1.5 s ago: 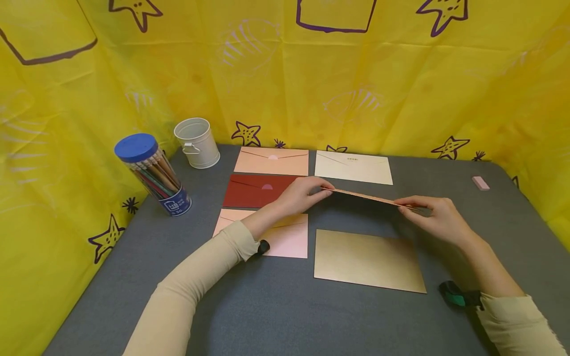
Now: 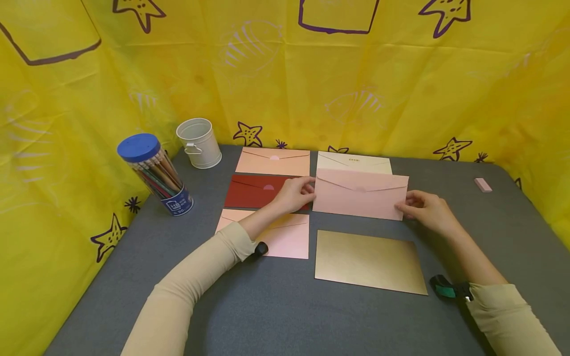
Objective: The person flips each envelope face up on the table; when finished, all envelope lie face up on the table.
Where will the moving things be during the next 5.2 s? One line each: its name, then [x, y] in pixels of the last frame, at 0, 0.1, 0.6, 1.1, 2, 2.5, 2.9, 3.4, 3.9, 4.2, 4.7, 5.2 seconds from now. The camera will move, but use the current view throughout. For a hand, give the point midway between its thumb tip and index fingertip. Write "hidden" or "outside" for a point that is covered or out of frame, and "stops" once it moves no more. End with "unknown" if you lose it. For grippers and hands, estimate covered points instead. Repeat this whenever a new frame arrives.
left hand: [314, 188] [313, 188] [314, 192] [316, 193] [322, 211] [331, 241] [331, 261] stops
right hand: [399, 204] [398, 203] [396, 202] [395, 203] [397, 206] [388, 228] [382, 260] [383, 270] stops

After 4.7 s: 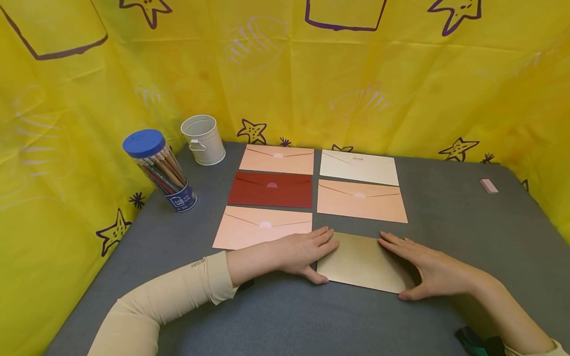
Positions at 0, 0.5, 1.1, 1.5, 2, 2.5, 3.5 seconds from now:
gold envelope: [371, 262] [371, 260] [374, 251] [376, 238] [374, 226] [370, 231] [368, 242]
left hand: [331, 264] [332, 263] [337, 258] [335, 240] [330, 218] [325, 211] [320, 218]
right hand: [386, 269] [388, 268] [397, 261] [408, 248] [416, 228] [409, 223] [400, 229]

